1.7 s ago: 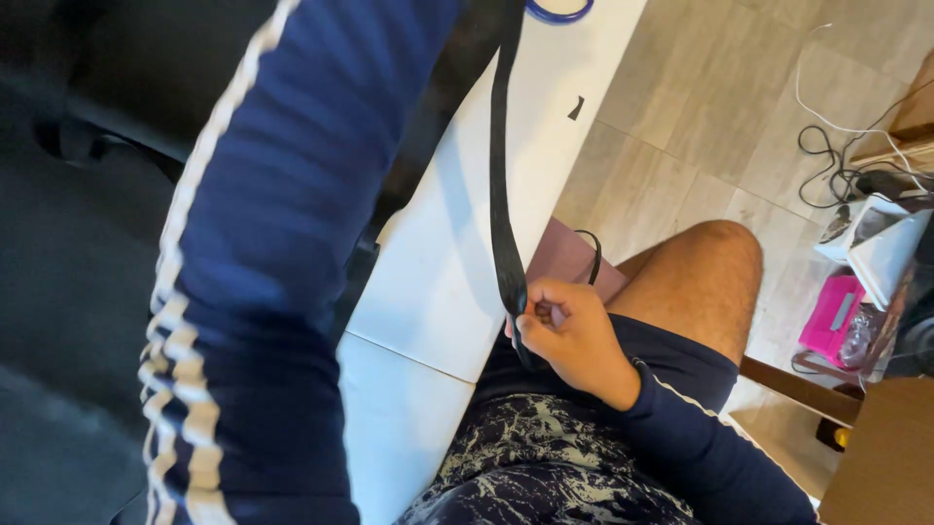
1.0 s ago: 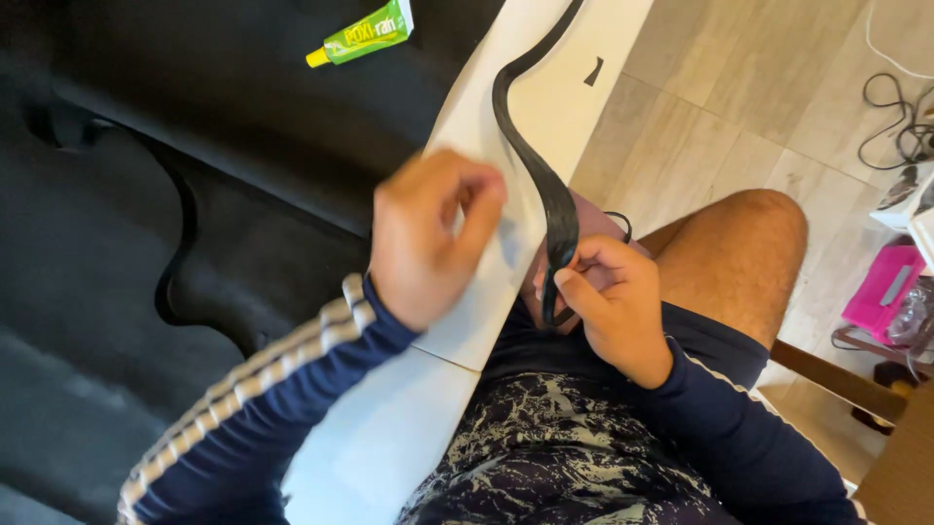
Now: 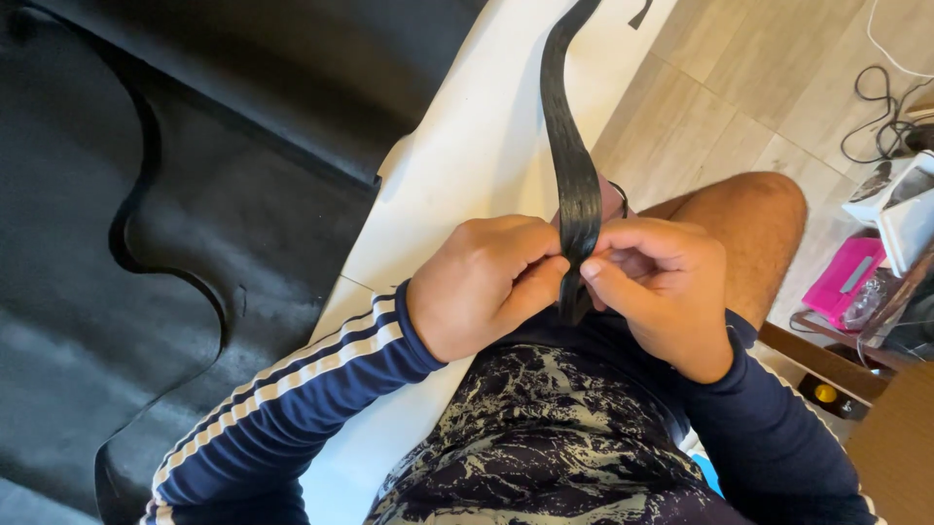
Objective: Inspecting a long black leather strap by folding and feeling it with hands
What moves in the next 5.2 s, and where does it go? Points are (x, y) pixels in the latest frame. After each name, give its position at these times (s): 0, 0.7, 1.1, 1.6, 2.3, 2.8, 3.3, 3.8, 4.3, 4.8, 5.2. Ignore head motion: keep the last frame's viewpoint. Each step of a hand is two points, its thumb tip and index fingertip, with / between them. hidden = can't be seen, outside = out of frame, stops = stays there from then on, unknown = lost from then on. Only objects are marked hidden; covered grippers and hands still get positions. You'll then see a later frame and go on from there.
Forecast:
long black leather strap: (566, 146) (556, 166) (581, 160) (594, 160) (586, 158) (589, 156) (592, 146) (595, 152) (583, 149) (561, 146) (560, 145)
left hand: (559, 256)/(549, 272) (564, 282)/(527, 295) (563, 250)/(560, 256) (563, 253)/(557, 269) (559, 255)/(534, 265) (560, 251)/(538, 260) (555, 247)/(536, 264) (554, 248)/(536, 256) (561, 237)/(549, 228) (559, 232)/(545, 244) (552, 225)/(550, 235)
right hand: (579, 262)/(587, 252) (560, 288)/(576, 280) (580, 265)/(582, 252) (582, 258)/(579, 245) (578, 256)/(585, 251) (573, 243)/(581, 246) (581, 247)/(585, 226) (580, 242)/(573, 244) (582, 239)/(580, 241) (566, 253)/(569, 249) (581, 234)/(583, 222)

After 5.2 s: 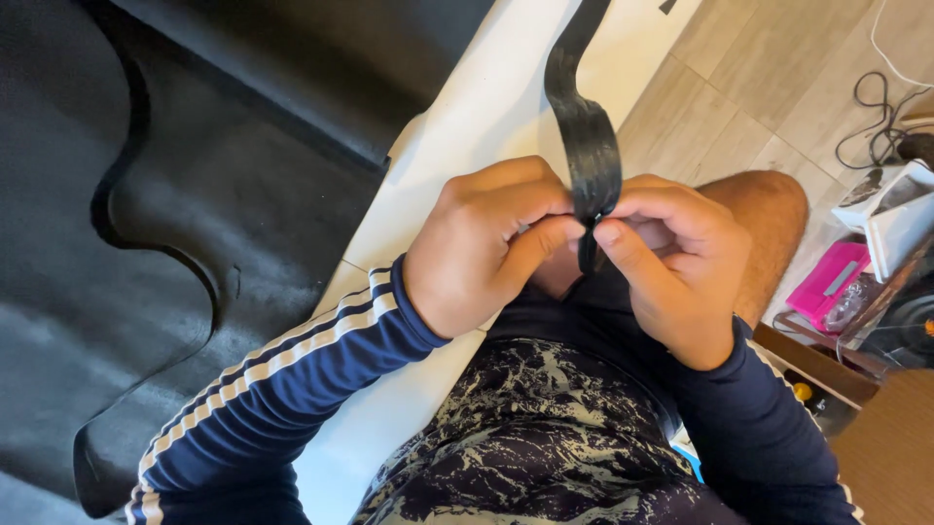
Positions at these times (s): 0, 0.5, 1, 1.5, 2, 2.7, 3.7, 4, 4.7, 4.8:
long black leather strap: (587, 131) (594, 134) (578, 136) (585, 142) (578, 142) (595, 128) (638, 118) (624, 111) (645, 103) (644, 96)
left hand: (576, 216)/(572, 226) (583, 220)/(582, 214) (575, 217)/(565, 235) (564, 220)/(545, 240) (556, 219)/(531, 235) (561, 217)/(547, 226) (580, 213)/(561, 228) (592, 232)/(561, 257) (599, 246)/(557, 262) (595, 242)/(555, 263)
right hand: (600, 226)/(603, 214) (596, 225)/(606, 210) (589, 233)/(589, 226) (579, 241)/(571, 238) (583, 237)/(591, 227) (586, 221)/(588, 199) (595, 214)/(602, 197) (612, 217)/(625, 181) (612, 216)/(601, 213) (600, 225)/(595, 214)

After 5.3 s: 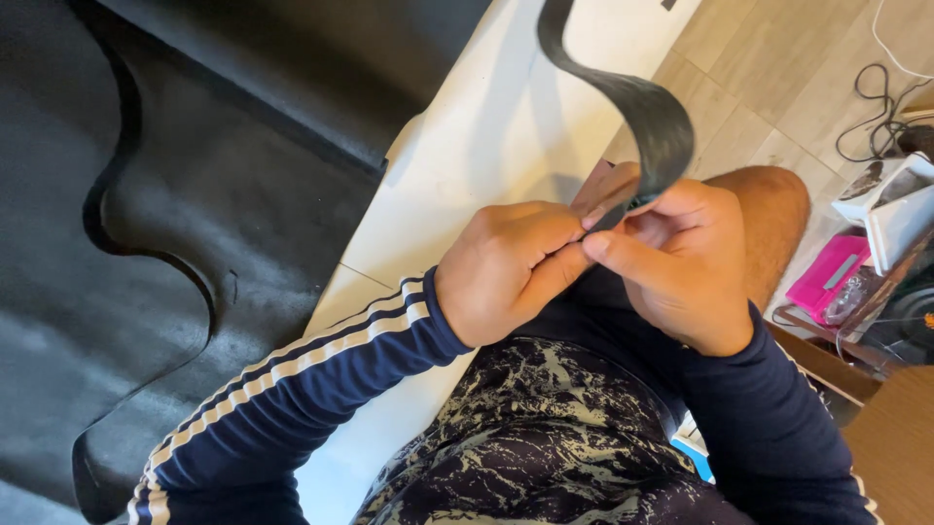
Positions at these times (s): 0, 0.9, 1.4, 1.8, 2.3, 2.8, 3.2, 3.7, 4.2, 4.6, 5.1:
long black leather strap: (654, 111) (658, 72) (642, 81) (761, 41) (734, 42) (691, 37) (696, 45) (727, 57) (680, 58) (627, 92) (651, 97)
left hand: (593, 247)/(564, 260) (601, 262)/(573, 273) (604, 267)/(556, 286) (605, 270)/(570, 274) (595, 256)/(566, 269) (608, 269)/(553, 284) (605, 264)/(573, 283) (603, 265)/(566, 287) (604, 269)/(567, 290) (589, 228)/(606, 198) (655, 227)/(646, 231)
right hand: (588, 241)/(590, 225) (603, 224)/(584, 204) (618, 204)/(609, 237) (616, 219)/(603, 211) (588, 222)/(591, 226) (621, 158)/(653, 198) (613, 233)/(589, 199) (617, 215)/(594, 220) (630, 216)/(596, 223) (599, 222)/(607, 257) (652, 227)/(648, 229)

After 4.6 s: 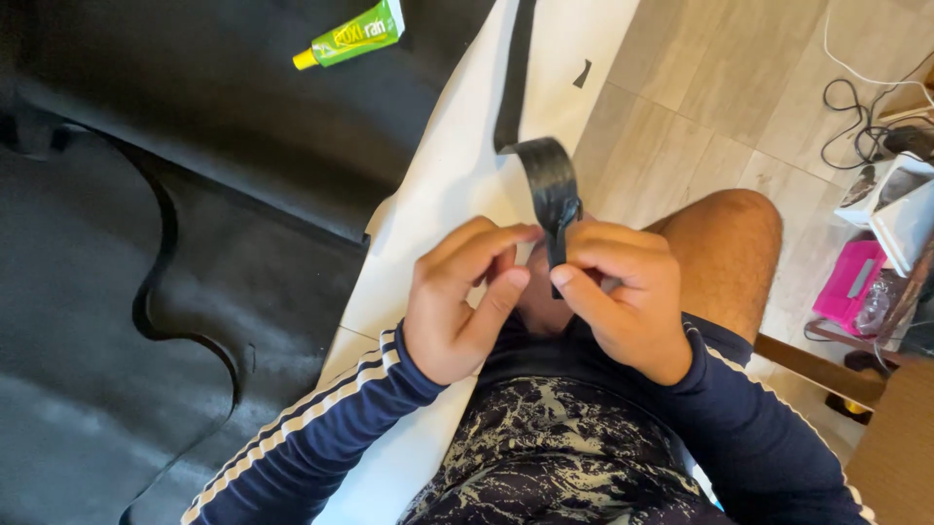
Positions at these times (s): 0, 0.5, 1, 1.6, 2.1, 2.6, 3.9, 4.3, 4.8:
long black leather strap: (541, 157) (556, 161) (540, 172) (571, 170) (578, 179) (580, 177) (558, 165) (563, 161) (565, 159)
left hand: (526, 267)/(538, 241) (571, 260)/(567, 264) (568, 264)/(570, 268) (562, 268)/(575, 224) (556, 261)/(580, 219) (555, 258)/(574, 238) (534, 249)/(529, 256) (542, 241)/(532, 250) (549, 241)/(528, 254)
right hand: (539, 261)/(554, 290) (587, 260)/(587, 262) (577, 267)/(587, 270) (581, 277)/(580, 244) (580, 270)/(574, 256) (579, 261)/(579, 244) (580, 250)/(584, 230) (578, 237)/(579, 227) (566, 232)/(580, 241)

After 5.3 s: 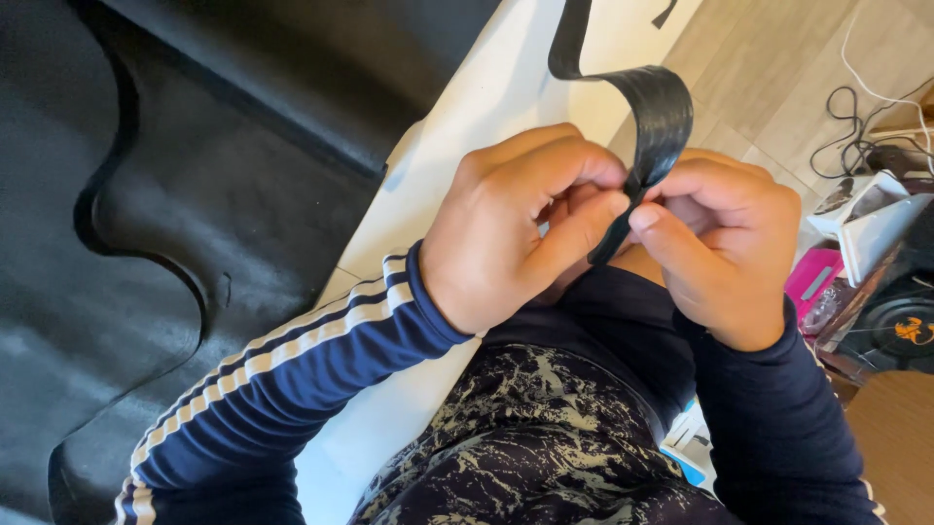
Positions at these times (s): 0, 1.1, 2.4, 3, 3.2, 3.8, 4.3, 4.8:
long black leather strap: (655, 93) (639, 114) (625, 126) (615, 124) (620, 125) (622, 121) (594, 123) (593, 130)
left hand: (622, 199)/(615, 203) (597, 218)/(586, 229) (591, 244)/(549, 253) (589, 235)/(547, 251) (591, 238)/(548, 250) (610, 226)/(604, 227) (592, 241)/(592, 231) (590, 270)/(546, 275)
right hand: (633, 203)/(634, 203) (619, 225)/(619, 213) (621, 248)/(616, 234) (607, 251)/(607, 248) (593, 248)/(601, 251) (620, 251)/(618, 233) (619, 240)/(618, 225) (602, 267)/(584, 238)

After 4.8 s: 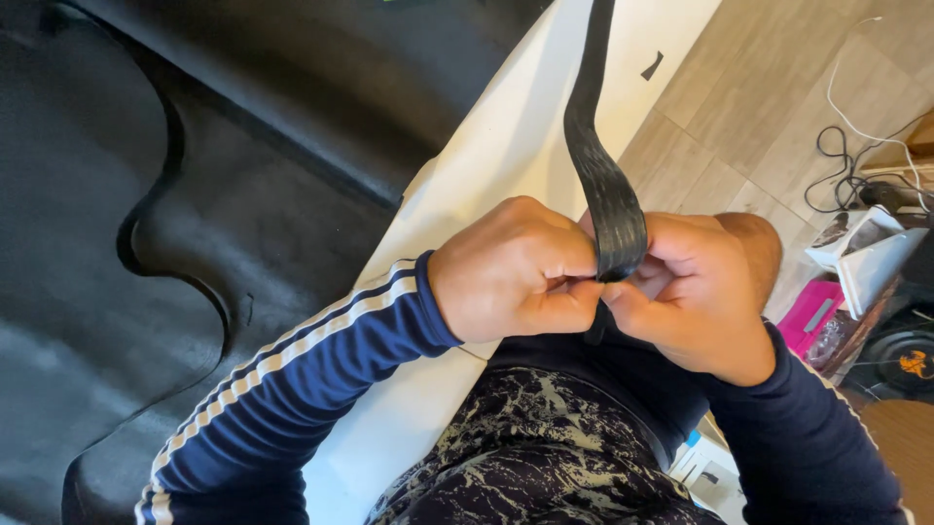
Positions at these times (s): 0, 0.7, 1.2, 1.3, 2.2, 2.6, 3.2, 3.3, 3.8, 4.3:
long black leather strap: (594, 163) (600, 165) (625, 157) (631, 154) (650, 157) (644, 160) (610, 166) (605, 166) stops
left hand: (592, 288)/(552, 292) (597, 270)/(568, 280) (594, 256)/(609, 228) (593, 254)/(613, 231) (616, 249)/(603, 239) (618, 255)/(591, 246) (588, 259)/(561, 265) (590, 264)/(565, 268) (584, 264)/(584, 258) (585, 260)/(584, 262)
right hand: (603, 287)/(586, 260) (622, 263)/(628, 267) (634, 249)/(630, 207) (632, 243)/(621, 211) (628, 243)/(629, 222) (623, 238)/(626, 235) (610, 254)/(608, 239) (617, 257)/(599, 232) (624, 256)/(611, 233) (619, 262)/(609, 248)

